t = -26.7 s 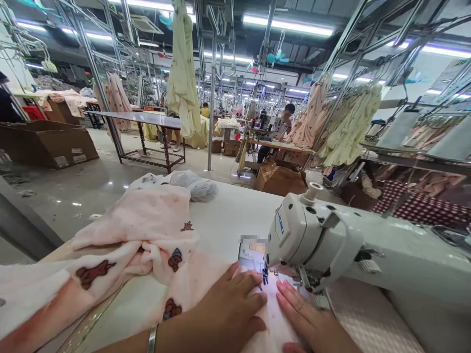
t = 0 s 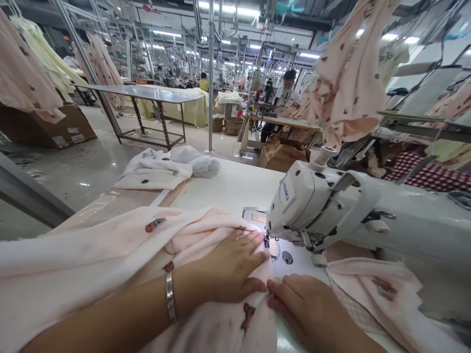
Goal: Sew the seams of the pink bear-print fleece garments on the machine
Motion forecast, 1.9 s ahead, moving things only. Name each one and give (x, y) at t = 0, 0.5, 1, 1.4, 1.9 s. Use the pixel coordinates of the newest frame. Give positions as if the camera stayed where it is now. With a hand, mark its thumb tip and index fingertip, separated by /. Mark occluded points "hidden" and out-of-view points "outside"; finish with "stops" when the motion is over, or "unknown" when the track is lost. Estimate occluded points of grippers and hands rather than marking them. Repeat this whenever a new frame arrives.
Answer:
pink bear-print fleece garment: (173, 263) (179, 261) (193, 250) (178, 250) (192, 236)
left hand: (266, 287)/(269, 257) (260, 293)/(263, 287) (256, 246)/(255, 252) (258, 242)/(263, 233) (260, 224)/(260, 221)
right hand: (275, 297)/(272, 292) (278, 305)/(271, 300) (276, 284)/(269, 276) (261, 339)/(254, 308) (283, 268)/(275, 260)

